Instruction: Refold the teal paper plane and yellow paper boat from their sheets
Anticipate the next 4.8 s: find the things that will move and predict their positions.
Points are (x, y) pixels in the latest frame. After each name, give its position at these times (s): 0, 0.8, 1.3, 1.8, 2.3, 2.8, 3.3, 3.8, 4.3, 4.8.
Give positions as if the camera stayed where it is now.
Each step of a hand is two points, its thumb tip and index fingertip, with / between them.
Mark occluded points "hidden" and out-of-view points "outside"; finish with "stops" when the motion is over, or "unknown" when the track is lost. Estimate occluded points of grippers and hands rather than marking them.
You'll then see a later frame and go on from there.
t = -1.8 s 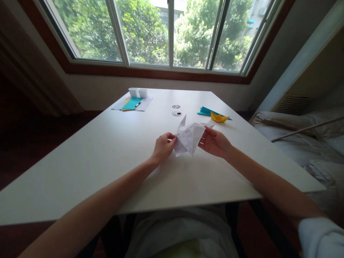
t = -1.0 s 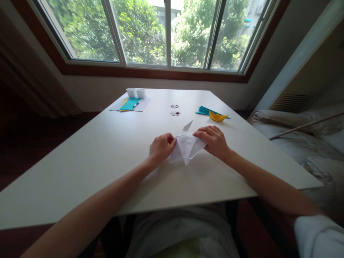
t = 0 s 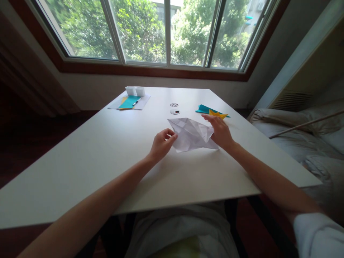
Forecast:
white origami paper: (192, 135) (183, 118) (191, 128) (191, 128) (193, 128) (191, 126) (185, 124) (185, 124) (181, 141) (183, 147)
left hand: (178, 135)/(175, 139) (172, 126)/(171, 129) (181, 133)/(182, 132) (182, 135)/(183, 137) (185, 138)/(186, 139) (172, 131)/(171, 124) (159, 113)/(158, 113) (164, 120)/(163, 119) (165, 139)/(170, 130) (183, 167)/(182, 139)
right hand: (207, 128)/(201, 120) (196, 136)/(195, 126) (194, 135)/(197, 130) (196, 132)/(192, 130) (198, 127)/(201, 118) (208, 118)/(204, 116) (208, 118)/(206, 117) (204, 121)/(203, 120) (195, 142)/(193, 134) (198, 165)/(188, 138)

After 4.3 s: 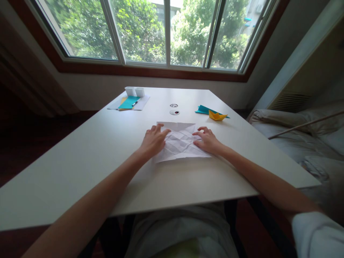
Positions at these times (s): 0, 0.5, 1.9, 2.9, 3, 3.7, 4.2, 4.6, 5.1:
white origami paper: (180, 142) (183, 148) (146, 131) stops
yellow paper boat / sheet: (217, 116) (217, 116) (191, 131) (184, 128) (183, 128) (182, 125) (183, 122) (184, 124) (186, 137)
left hand: (165, 140)/(170, 131) (182, 168)/(181, 140) (186, 146)/(182, 125) (177, 146)/(186, 132) (177, 146)/(186, 132) (176, 146)/(188, 132) (183, 144)/(184, 129) (179, 132)/(180, 130) (181, 137)/(181, 132)
right hand: (194, 143)/(193, 135) (198, 166)/(187, 139) (197, 131)/(194, 130) (188, 138)/(186, 138) (188, 138)/(186, 138) (187, 136)/(185, 137) (188, 136)/(186, 137) (188, 138)/(184, 136) (186, 141)/(184, 138)

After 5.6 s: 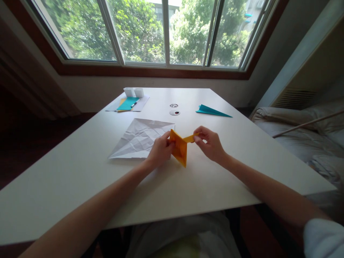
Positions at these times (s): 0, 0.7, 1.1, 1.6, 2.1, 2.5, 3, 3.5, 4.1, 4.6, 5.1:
yellow paper boat / sheet: (180, 148) (183, 151) (177, 141) (178, 141) (174, 134) (171, 130) (176, 130) (186, 138) (186, 143) (181, 132) (177, 134)
left hand: (173, 144)/(177, 141) (183, 141)/(182, 147) (176, 134)/(174, 143) (171, 133)/(172, 144) (166, 129)/(170, 134) (157, 127)/(162, 128) (164, 126)/(170, 129) (176, 132)/(182, 138) (180, 142)/(185, 137) (174, 133)/(170, 125) (171, 131)/(167, 127)
right hand: (194, 136)/(195, 137) (195, 131)/(194, 131) (182, 151)/(187, 147) (184, 146)/(187, 147) (186, 147)/(183, 147) (184, 151)/(182, 149) (188, 141)/(184, 132) (187, 139)/(186, 136) (191, 134)/(191, 136) (194, 130)/(195, 133) (195, 129)/(196, 129)

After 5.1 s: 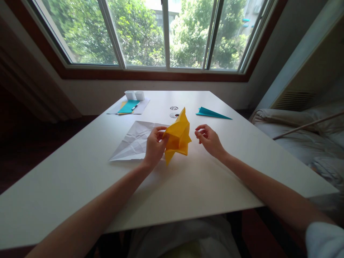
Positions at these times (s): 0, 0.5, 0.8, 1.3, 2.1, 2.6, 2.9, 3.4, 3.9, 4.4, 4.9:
yellow paper boat / sheet: (177, 137) (177, 134) (176, 129) (191, 153) (191, 143) (191, 147) (193, 138) (188, 141) (177, 134) (151, 122) (146, 139)
left hand: (171, 134)/(167, 130) (168, 132)/(163, 129) (166, 132)/(161, 127) (179, 143)/(175, 136) (181, 153)/(181, 157) (180, 147)/(180, 151) (169, 139)/(169, 138) (161, 127)/(169, 134) (163, 129)/(162, 129) (132, 131)/(133, 124) (126, 139)/(132, 135)
right hand: (194, 132)/(196, 131) (193, 137)/(194, 139) (199, 137)/(201, 140) (197, 139)/(193, 139) (197, 136)/(194, 137) (200, 137)/(197, 138) (205, 136)/(201, 137) (205, 135)/(202, 135) (199, 133)/(202, 122) (174, 126)/(172, 122) (162, 145)/(162, 138)

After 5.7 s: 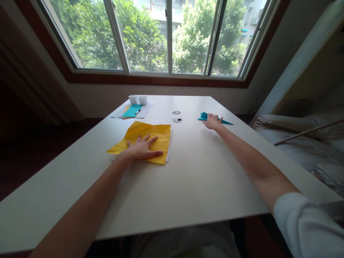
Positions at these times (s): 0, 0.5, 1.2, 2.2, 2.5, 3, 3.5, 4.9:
white origami paper: (168, 153) (155, 149) (144, 150) stops
yellow paper boat / sheet: (144, 141) (130, 140) (130, 136) stops
teal paper plane / sheet: (212, 118) (206, 122) (199, 126) (203, 121) (206, 125) (204, 120) (197, 122) (196, 145)
left hand: (161, 151)/(157, 137) (148, 148)/(143, 136) (191, 154)/(189, 150) (182, 147)/(178, 148) (180, 147)/(179, 149) (187, 153)/(184, 154) (186, 147)/(180, 147) (182, 144)/(178, 145)
right hand: (203, 121)/(209, 113) (214, 128)/(214, 124) (193, 144)/(192, 141) (192, 143)/(191, 142) (193, 143)/(194, 143) (192, 143)/(194, 142) (193, 141)/(194, 142) (205, 140)/(195, 137)

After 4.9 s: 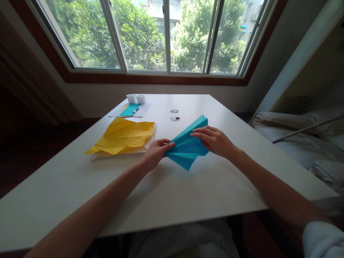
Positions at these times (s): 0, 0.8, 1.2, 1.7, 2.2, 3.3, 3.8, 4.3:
teal paper plane / sheet: (189, 145) (196, 163) (195, 168) (192, 165) (196, 164) (200, 179) (201, 181) (195, 166)
left hand: (177, 144)/(173, 144) (179, 150)/(179, 146) (176, 148)/(177, 144) (173, 146)/(174, 142) (178, 148)/(178, 141) (180, 154)/(182, 145) (181, 159)/(184, 152) (173, 144)/(172, 143)
right hand: (200, 139)/(190, 137) (194, 150)/(184, 145) (198, 157)/(185, 150) (204, 159)/(187, 145) (198, 143)/(193, 141) (195, 147)/(194, 147) (200, 136)/(202, 135) (204, 134)/(200, 135)

